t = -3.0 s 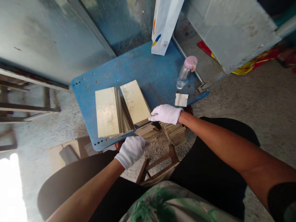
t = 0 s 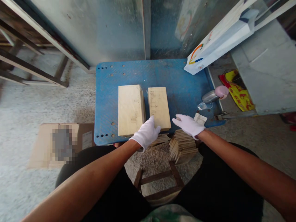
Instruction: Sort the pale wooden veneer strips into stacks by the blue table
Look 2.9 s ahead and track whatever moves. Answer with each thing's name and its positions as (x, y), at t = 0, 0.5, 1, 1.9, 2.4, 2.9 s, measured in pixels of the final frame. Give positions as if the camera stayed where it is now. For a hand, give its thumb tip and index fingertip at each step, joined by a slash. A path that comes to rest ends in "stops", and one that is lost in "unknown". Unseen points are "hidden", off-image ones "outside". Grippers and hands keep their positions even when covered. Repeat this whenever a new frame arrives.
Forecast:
pale wooden veneer strip: (159, 107) (159, 107) (159, 107) (164, 112) (170, 119) (185, 154)
left hand: (160, 126)/(157, 117) (160, 118)/(157, 114) (162, 117)/(160, 113) (169, 124)/(165, 122) (162, 113)/(162, 108) unknown

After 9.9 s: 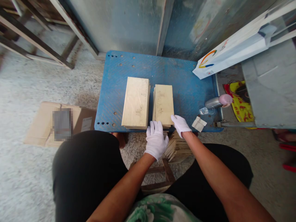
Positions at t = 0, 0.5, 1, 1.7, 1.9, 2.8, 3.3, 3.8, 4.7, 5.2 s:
pale wooden veneer strip: (165, 105) (167, 103) (168, 104) (173, 136) (167, 148) (171, 169) (150, 161) (155, 153) hidden hidden
left hand: (167, 137)/(160, 122) (169, 138)/(163, 123) (171, 134)/(162, 121) (171, 142)/(171, 129) (166, 163)/(166, 148) (154, 167)/(158, 158) (145, 151)/(146, 146) (147, 149)/(146, 146) (157, 151)/(157, 143) (165, 132)/(158, 119)
right hand: (172, 115)/(171, 121) (174, 110)/(175, 118) (175, 111)/(178, 118) (184, 156)/(176, 147) (178, 166)/(174, 154) (185, 177)/(183, 167) unknown

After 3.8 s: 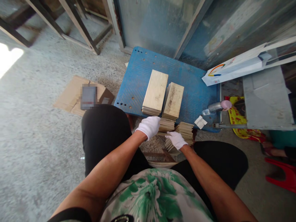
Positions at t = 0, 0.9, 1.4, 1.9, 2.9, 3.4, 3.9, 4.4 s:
dark-speckled wooden veneer strip: (174, 100) (174, 100) (174, 100) (174, 100) (176, 98) (177, 98) (183, 99) (178, 101)
left hand: (161, 125)/(160, 124) (167, 130)/(166, 126) (175, 117)/(171, 107) (174, 110)/(170, 105) (179, 115)/(174, 106) (179, 113)/(175, 106) (180, 93)/(173, 90) (182, 92)/(180, 95)
right hand: (165, 135)/(165, 133) (179, 120)/(177, 122) (188, 107)/(180, 111) (193, 102)/(179, 105) unknown

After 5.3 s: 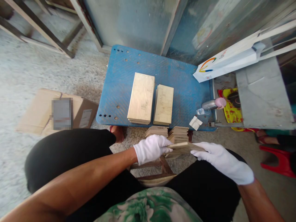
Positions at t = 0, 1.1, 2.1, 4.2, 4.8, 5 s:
dark-speckled wooden veneer strip: (184, 147) (156, 141) hidden hidden hidden hidden
pale wooden veneer strip: (164, 104) (164, 104) (164, 104) (171, 103) (176, 105) (172, 108)
left hand: (171, 150)/(172, 152) (146, 138)/(150, 135) (154, 143)/(155, 140) (171, 122)/(165, 114) (172, 101)/(171, 99) (169, 100)/(169, 101)
right hand: (193, 153)/(187, 146) (158, 145)/(158, 142) (169, 131)/(169, 132) (176, 111)/(174, 116) (183, 120)/(177, 121) (177, 124)/(171, 124)

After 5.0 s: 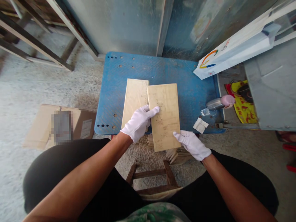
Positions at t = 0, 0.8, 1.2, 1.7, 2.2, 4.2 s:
pale wooden veneer strip: (165, 117) (182, 155) (160, 167) (145, 160) (147, 158) hidden
left hand: (161, 107)/(163, 107) (172, 157)/(173, 157) (152, 157)/(155, 152) (139, 151)/(141, 147) (137, 153)/(140, 151) unknown
right hand: (174, 133)/(169, 132) (191, 155)/(186, 142) (176, 169)/(172, 161) (161, 158)/(159, 152) (160, 155)/(159, 151) (152, 121)/(172, 112)

